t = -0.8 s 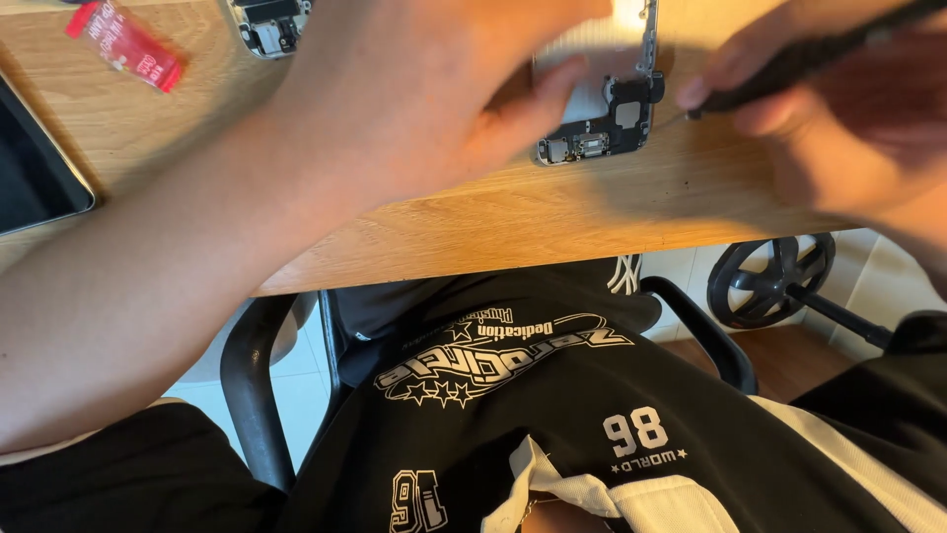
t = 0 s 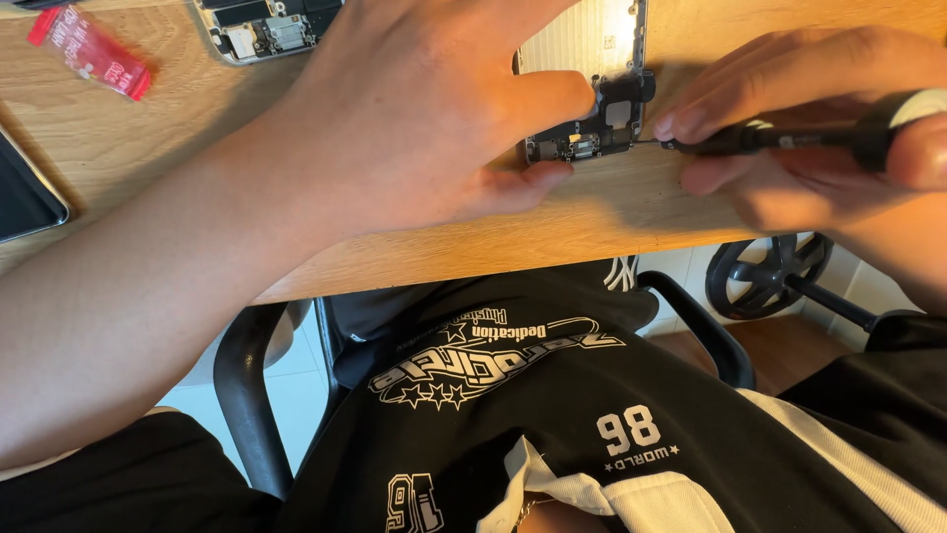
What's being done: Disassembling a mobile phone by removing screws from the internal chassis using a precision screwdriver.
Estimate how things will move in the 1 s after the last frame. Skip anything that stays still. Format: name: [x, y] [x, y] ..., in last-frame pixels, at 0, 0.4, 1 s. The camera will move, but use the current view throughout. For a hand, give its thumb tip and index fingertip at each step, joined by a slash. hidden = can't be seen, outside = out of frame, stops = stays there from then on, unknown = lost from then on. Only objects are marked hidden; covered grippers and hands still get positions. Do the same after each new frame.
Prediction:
right hand: [691, 154]/[744, 113] [689, 195]/[706, 119] [745, 163]/[756, 139]

